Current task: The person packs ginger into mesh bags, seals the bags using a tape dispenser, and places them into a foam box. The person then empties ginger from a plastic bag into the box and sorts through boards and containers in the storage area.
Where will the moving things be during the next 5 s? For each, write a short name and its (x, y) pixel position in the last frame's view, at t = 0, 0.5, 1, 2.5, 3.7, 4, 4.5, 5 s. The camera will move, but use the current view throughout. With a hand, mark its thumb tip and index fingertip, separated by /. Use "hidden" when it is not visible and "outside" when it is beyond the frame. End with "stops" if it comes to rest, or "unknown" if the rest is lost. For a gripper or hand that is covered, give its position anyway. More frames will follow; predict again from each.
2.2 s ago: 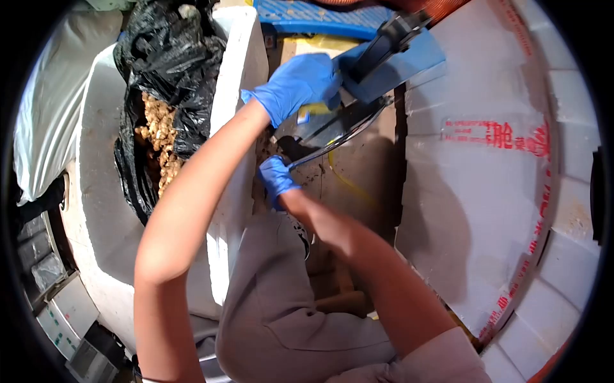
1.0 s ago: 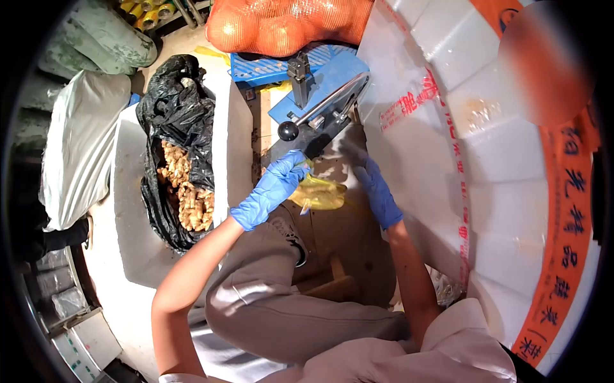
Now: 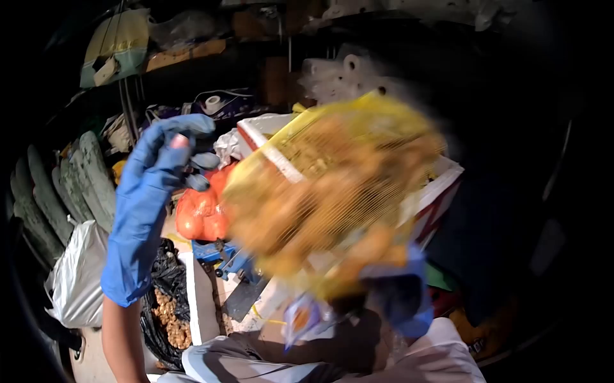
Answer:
yellow mesh bag filled with ginger: (331, 196) (397, 106) hidden hidden hidden hidden hidden hidden
empty yellow mesh bag with label: (267, 319) (267, 319) (267, 319) (273, 324) (138, 310) (136, 315) (150, 323) (145, 315)
left hand: (183, 138)/(199, 125) (298, 135)/(299, 121) (212, 182)/(218, 170) (162, 298)/(166, 297) (129, 326)/(132, 326) (124, 322)/(123, 321) (133, 314)/(134, 315) (136, 312)/(136, 311)
right hand: (372, 255)/(357, 234) (421, 110)/(409, 115) (380, 110)/(377, 97) (277, 335)/(280, 336) (135, 292)/(135, 294) (137, 300)/(144, 303) (130, 313)/(136, 317) (134, 306)/(138, 309)

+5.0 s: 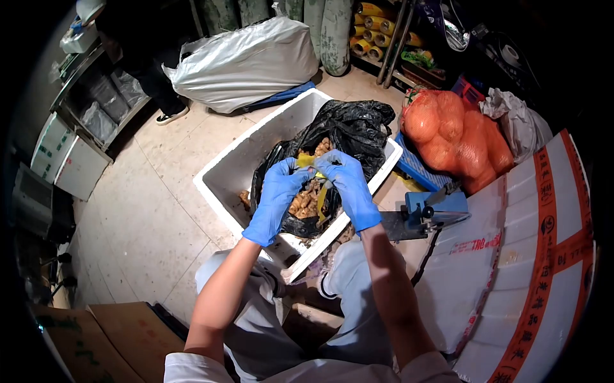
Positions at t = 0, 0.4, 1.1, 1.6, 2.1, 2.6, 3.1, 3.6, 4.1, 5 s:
empty yellow mesh bag with label: (315, 177) (330, 167) (308, 184) (291, 198) (317, 205) (311, 183) (298, 182) (302, 181) (301, 190) (302, 177)
left hand: (313, 169)/(313, 167) (317, 165)/(321, 166) (306, 177)/(309, 173) (273, 171)/(275, 170) (297, 185)/(305, 180) (304, 187)/(307, 182) (284, 173)/(289, 166) (292, 176)/(293, 172) (299, 179)/(300, 176) (286, 172)/(291, 169)
right hand: (319, 159)/(318, 166) (334, 147)/(326, 151) (318, 155)/(322, 159) (333, 160)/(328, 161) (307, 185)/(308, 192) (306, 188)/(312, 189) (307, 178)/(306, 183) (314, 173)/(310, 171) (303, 177)/(305, 174) (316, 166)/(312, 164)

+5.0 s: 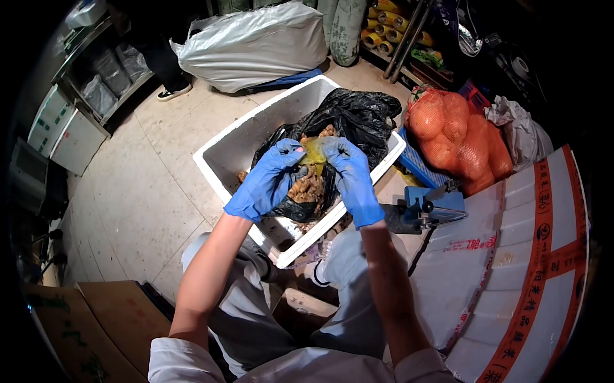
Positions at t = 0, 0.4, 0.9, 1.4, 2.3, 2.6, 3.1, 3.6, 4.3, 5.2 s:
empty yellow mesh bag with label: (313, 156) (308, 168) (313, 167) (311, 166) (298, 171) (308, 170) (308, 172) (308, 172) (319, 174) (324, 234)
left hand: (297, 151)/(302, 148) (280, 141)/(281, 142) (302, 163)/(299, 160) (296, 161)/(299, 155) (285, 156)/(298, 156) (299, 158)/(303, 155) (294, 155)/(305, 153) (289, 154)/(301, 149) (298, 166)/(311, 164) (341, 238)/(354, 223)
right hand: (327, 148)/(322, 145) (332, 147)/(320, 142) (339, 151)/(325, 150) (332, 155)/(319, 150) (306, 171)/(307, 167) (323, 162)/(314, 154) (318, 171)/(319, 160) (326, 162)/(316, 156) (342, 154)/(330, 147) (302, 235)/(282, 233)

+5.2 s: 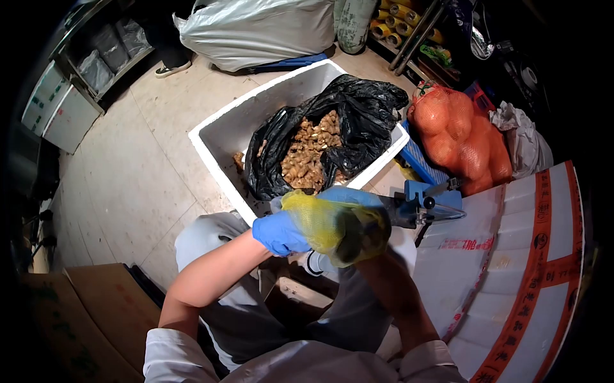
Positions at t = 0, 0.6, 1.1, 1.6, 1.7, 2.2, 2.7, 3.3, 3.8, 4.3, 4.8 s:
empty yellow mesh bag with label: (334, 226) (218, 154) (213, 142) (232, 159) (233, 163) (233, 164) (236, 162) (236, 163) stops
black plastic bag: (350, 113) (350, 113) (330, 113) (327, 116) (315, 115) (321, 121) (321, 121) (332, 122) (304, 131) (301, 124) (356, 116)
left hand: (357, 232)/(370, 217) (231, 115)/(233, 110) (233, 115)/(239, 104) (235, 136)/(239, 133) (232, 141)/(236, 138) (228, 146)/(236, 143) (233, 144)/(237, 142) (232, 144)/(237, 143) (233, 153)/(233, 145) (227, 145)/(232, 141) (227, 145)/(233, 142)
right hand: (306, 225)/(284, 221) (259, 227)/(269, 219) (343, 115)/(345, 120) (297, 123)/(307, 125) (282, 126)/(293, 139) (295, 162)/(288, 151) (303, 163)/(294, 156) (303, 120)/(300, 118) (264, 191)/(262, 178) (317, 116)/(317, 124) (387, 72)/(391, 68)

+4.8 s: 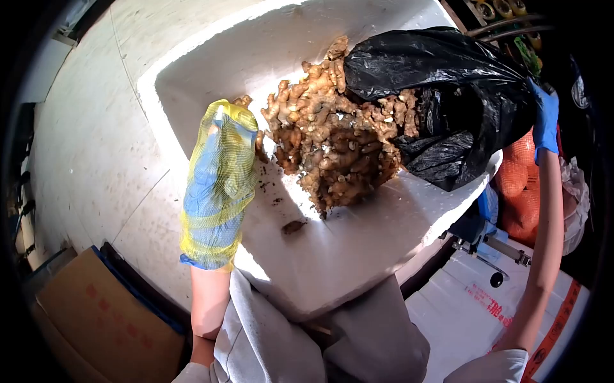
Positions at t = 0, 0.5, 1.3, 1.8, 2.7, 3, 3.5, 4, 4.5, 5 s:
black plastic bag: (451, 96) (460, 102) (450, 121) (468, 127) (458, 112) stops
knobbly ginger clump: (343, 172) (343, 172) (343, 172) (343, 172) (343, 172) (343, 172) (343, 172) (312, 194) (346, 193) (346, 193)
left hand: (209, 134)/(229, 114) (215, 141)/(242, 120) (226, 130)/(243, 119) (221, 132)/(236, 117) (227, 131)/(243, 116) (222, 134)/(242, 120) (202, 155)/(231, 122) (196, 152)/(226, 122) (194, 150)/(220, 119) (198, 141)/(218, 121)
right hand: (531, 78)/(533, 73) (460, 104)/(451, 85) (379, 181)/(383, 169) (390, 105)/(382, 118) (357, 150)/(359, 117) (357, 147)/(357, 130) (343, 155)/(350, 131) (298, 193)/(294, 188) (334, 118)/(350, 89) (331, 195)/(337, 168)

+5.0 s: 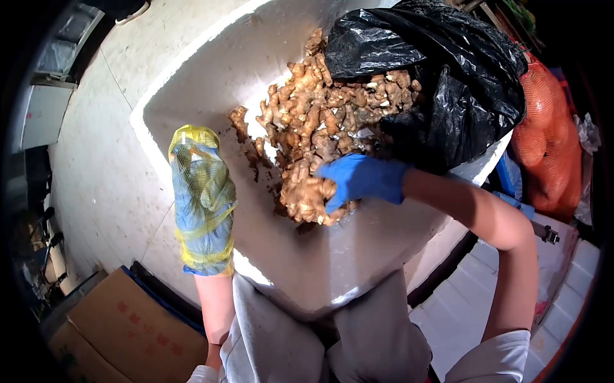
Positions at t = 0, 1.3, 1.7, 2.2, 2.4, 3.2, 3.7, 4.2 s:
empty yellow mesh bag with label: (203, 196) (207, 201) (205, 215) (205, 222) (199, 223) (201, 229) (200, 227) (197, 205)
large branched ginger root: (312, 120) (332, 86) (263, 141) (232, 123) (213, 139) (200, 164) (197, 154) (242, 158)
knobbly ginger clump: (315, 190) (315, 190) (315, 190) (315, 190) (316, 188) (320, 185) (321, 184) (267, 168)
left hand: (176, 163)/(193, 141) (212, 161)/(223, 131) (159, 205)/(232, 140) (166, 193)/(205, 125) (173, 163)/(191, 129) (175, 173)/(184, 140) (161, 166)/(179, 132) (158, 139)/(224, 101)
right hand: (326, 191)/(333, 163) (391, 69)/(381, 67) (313, 107)/(322, 102) (268, 164)/(283, 150) (259, 204)/(272, 172) (259, 228)/(258, 164) (334, 216)/(338, 191) outside/(406, 141)

